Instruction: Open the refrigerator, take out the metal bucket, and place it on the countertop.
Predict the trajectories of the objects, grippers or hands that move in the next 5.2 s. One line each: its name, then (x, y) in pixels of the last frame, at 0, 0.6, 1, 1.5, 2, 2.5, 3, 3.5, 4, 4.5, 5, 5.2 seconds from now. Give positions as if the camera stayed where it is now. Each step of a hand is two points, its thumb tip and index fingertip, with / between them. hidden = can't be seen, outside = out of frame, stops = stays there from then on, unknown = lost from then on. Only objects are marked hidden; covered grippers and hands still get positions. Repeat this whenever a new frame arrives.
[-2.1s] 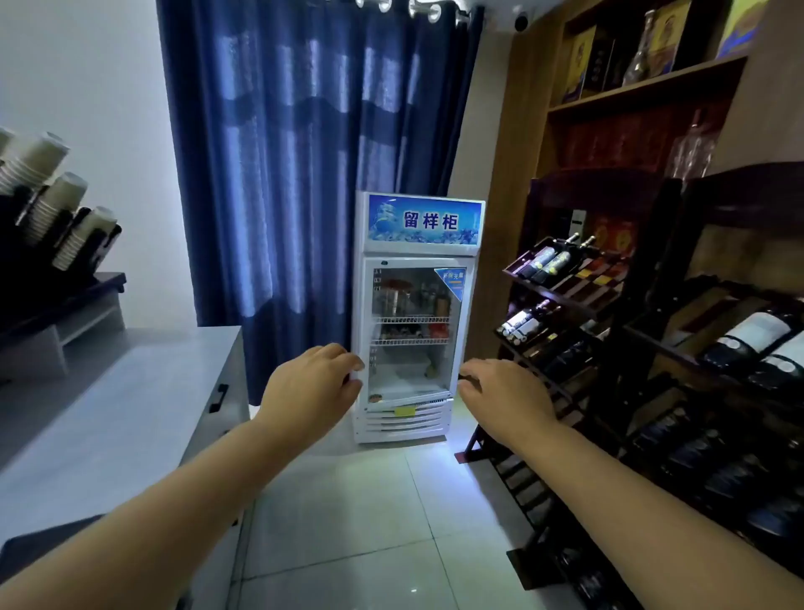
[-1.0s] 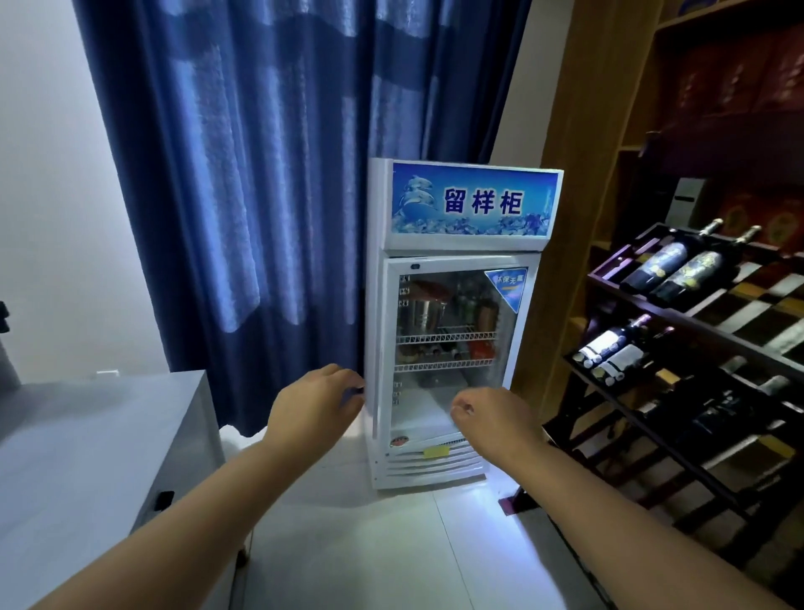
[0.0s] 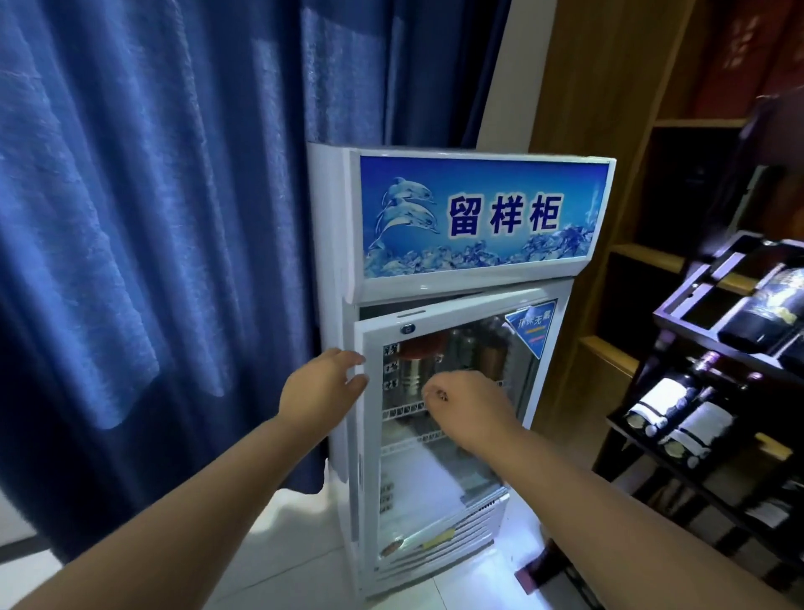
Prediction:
glass refrigerator door: (452, 428) (451, 431) (462, 440) (512, 456) (575, 492) (609, 495) (615, 446) stops
metal bucket: (415, 371) (415, 371) (415, 371) (415, 371) (415, 371) (415, 371) (415, 371) (410, 369) (408, 372) (436, 371) (470, 415) (453, 439)
red plastic bucket lid: (421, 345) (421, 345) (421, 345) (421, 345) (421, 345) (421, 345) (421, 345) (411, 334) (411, 337) (438, 332) (466, 368) (446, 386)
left hand: (361, 370)/(361, 355) (369, 329)/(370, 320) (390, 333)/(397, 339) (525, 404)/(516, 388) (686, 449)/(662, 429) (671, 441)/(662, 429) (465, 366)/(460, 363) (401, 338)/(390, 343) (398, 339)/(398, 340) (428, 339)/(414, 331) (462, 379)/(436, 367) (445, 403)/(415, 387)
right hand: (429, 392)/(419, 398) (432, 361)/(425, 368) (462, 371)/(452, 370) (549, 355)/(544, 345) (670, 387)/(654, 377) (704, 383)/(683, 377) (514, 351)/(511, 345) (439, 346)/(441, 354) (434, 341)/(431, 342) (462, 342)/(461, 343) (497, 376)/(496, 372) (480, 390)/(479, 387)

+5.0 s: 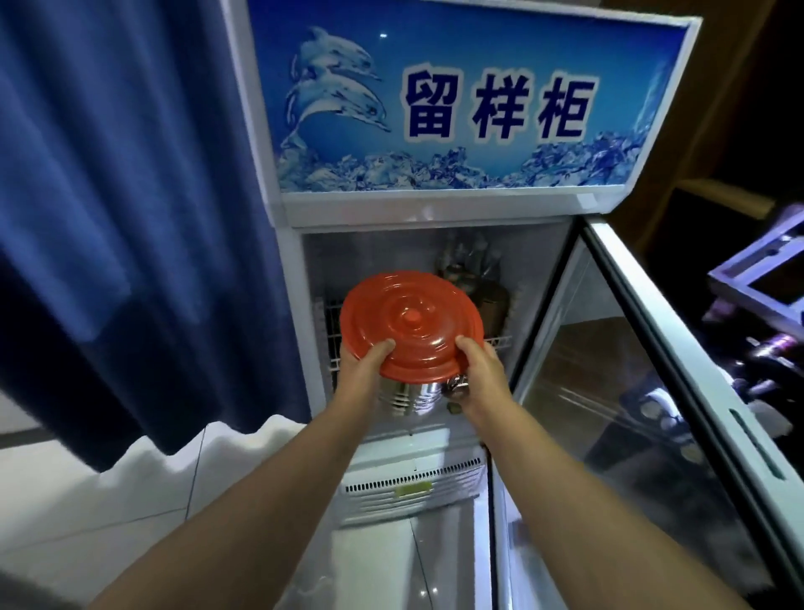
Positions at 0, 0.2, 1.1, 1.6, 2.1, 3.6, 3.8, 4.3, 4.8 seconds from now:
glass refrigerator door: (634, 447) (634, 447) hidden hidden hidden (614, 528) (618, 509) (519, 465) (400, 393)
metal bucket: (412, 384) (370, 411) outside outside outside stops
red plastic bucket lid: (412, 325) (364, 345) outside outside outside stops
left hand: (396, 338)/(369, 319) (345, 370)/(314, 344) outside unknown
right hand: (455, 339)/(456, 334) (415, 356)/(416, 352) outside outside outside (659, 383)/(673, 367) (674, 379)/(675, 377) (576, 327)/(573, 319) (442, 267)/(448, 266)

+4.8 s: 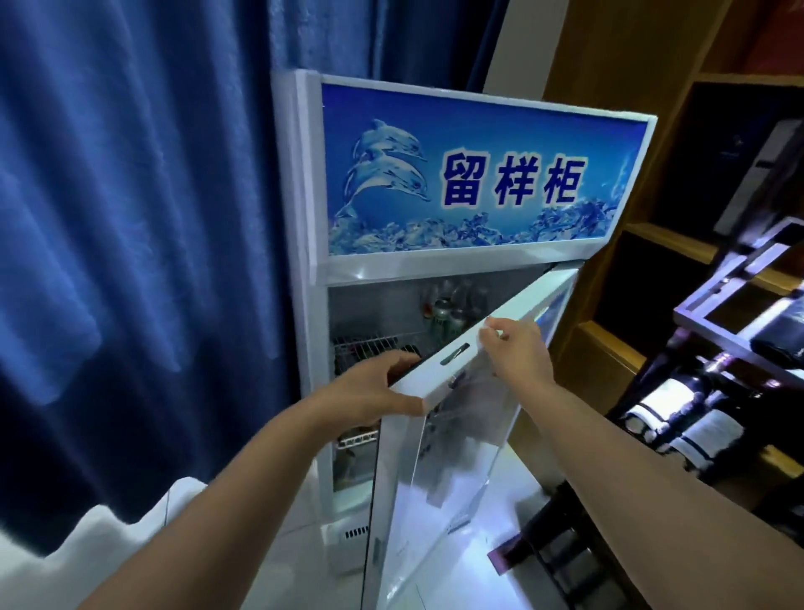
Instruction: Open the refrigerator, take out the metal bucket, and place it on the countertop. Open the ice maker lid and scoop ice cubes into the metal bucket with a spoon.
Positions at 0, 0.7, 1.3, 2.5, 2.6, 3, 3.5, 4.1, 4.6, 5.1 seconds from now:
glass refrigerator door: (459, 440) (408, 385) (411, 382) hidden hidden hidden hidden hidden hidden hidden
left hand: (427, 406)/(426, 361) (325, 305)/(303, 292) (323, 302)/(305, 283) outside outside unknown
right hand: (486, 323)/(484, 318) (386, 316)/(401, 301) (385, 312)/(381, 306) outside outside outside outside unknown

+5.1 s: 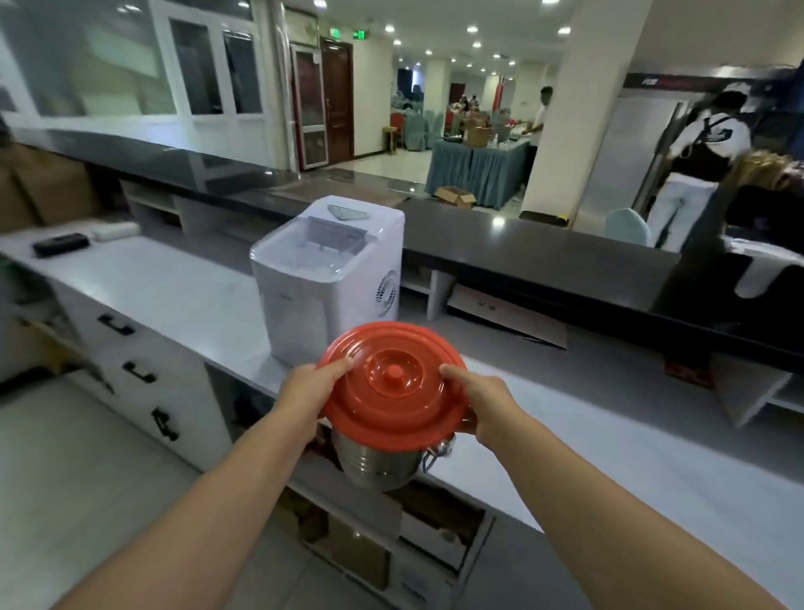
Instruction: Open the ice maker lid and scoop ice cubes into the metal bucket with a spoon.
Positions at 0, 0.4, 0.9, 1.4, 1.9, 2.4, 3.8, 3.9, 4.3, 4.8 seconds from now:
metal bucket: (383, 453) (226, 437) (163, 391) (180, 328) (200, 306) (210, 307) (225, 291) stops
red plastic bucket lid: (393, 382) (221, 366) (148, 329) (171, 275) (197, 261) (215, 265) (191, 205) (192, 210) (201, 252) (203, 269)
left hand: (353, 359)/(348, 368) (166, 352)/(164, 360) (92, 325)/(93, 329) (131, 264)/(132, 271) (171, 248)/(173, 251) (195, 246)/(196, 250) (165, 204)/(169, 203) (163, 209)/(167, 202) (171, 251)/(180, 241) (179, 255)/(178, 255)
right hand: (433, 370)/(443, 384) (260, 350)/(272, 361) (187, 307)/(198, 319) (207, 261)/(209, 270) (223, 254)/(224, 261) (233, 260)/(235, 266) (216, 184)/(210, 179) (219, 189)/(220, 186) (234, 211)/(227, 203) (244, 224)/(243, 217)

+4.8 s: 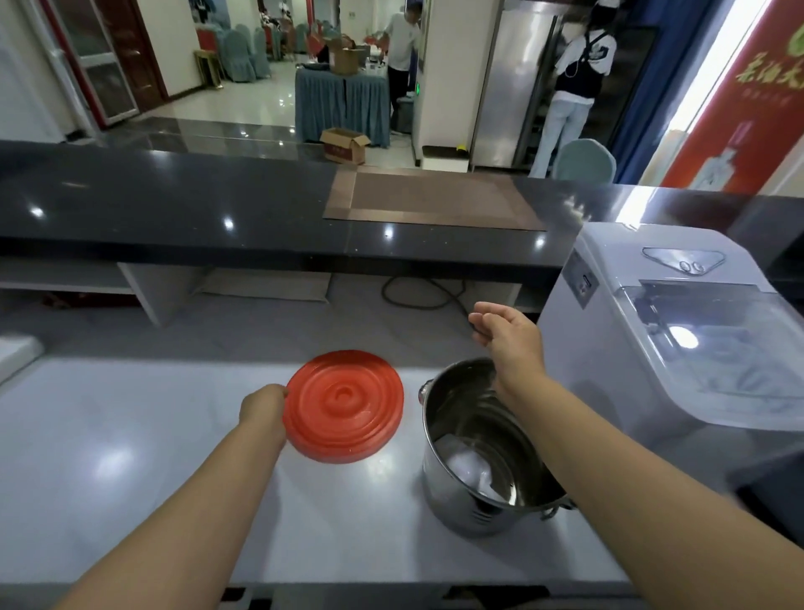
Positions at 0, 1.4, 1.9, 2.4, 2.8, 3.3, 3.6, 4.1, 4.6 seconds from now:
red plastic bucket lid: (343, 404) (367, 399) stops
clear ice maker lid: (719, 352) (726, 356) (781, 332) (803, 224) (740, 211) stops
left hand: (288, 399)/(291, 400) (741, 432)/(724, 306) outside/(769, 305) outside/(712, 197) (681, 232)/(646, 225) (647, 208)/(627, 218) (591, 256)/(593, 241) (489, 315)/(495, 322) (474, 316)/(486, 320)
right hand: (485, 318)/(474, 306) outside outside outside outside outside (643, 277)/(634, 280) (486, 470)/(493, 471) (490, 497)/(491, 497)

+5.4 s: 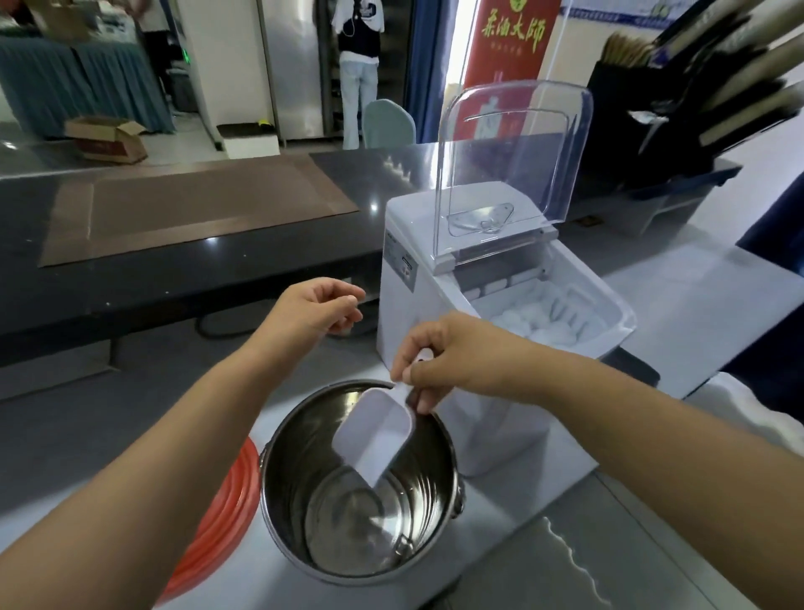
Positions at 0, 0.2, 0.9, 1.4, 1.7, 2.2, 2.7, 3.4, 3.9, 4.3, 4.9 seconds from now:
white plastic ice scoop: (376, 430) (431, 381) (567, 274) (563, 290) (557, 303) (551, 310) (544, 315) (519, 324) (508, 332) (502, 334) (512, 297)
scoopful of ice cubes: hidden hidden hidden hidden hidden hidden (536, 330) (522, 328) (515, 331) (509, 334) (521, 298)
left hand: (353, 296)/(365, 292) (382, 295)/(392, 288) (441, 205)/(445, 220) (437, 213)/(453, 224) (437, 213)/(453, 226) (438, 219)/(452, 226) (437, 219)/(452, 228) (437, 217)/(454, 227) (439, 218)/(455, 226) (438, 220)/(454, 227) (412, 237)/(428, 238)
right hand: (401, 376)/(395, 378) (469, 330)/(473, 327) (599, 237)/(595, 243) (586, 245)/(581, 255) (583, 254)/(572, 259) (554, 262)/(570, 269) (552, 268)/(571, 277) (527, 278)/(538, 288) (525, 284)/(535, 295) (523, 289)/(539, 303) (543, 266)/(573, 282)

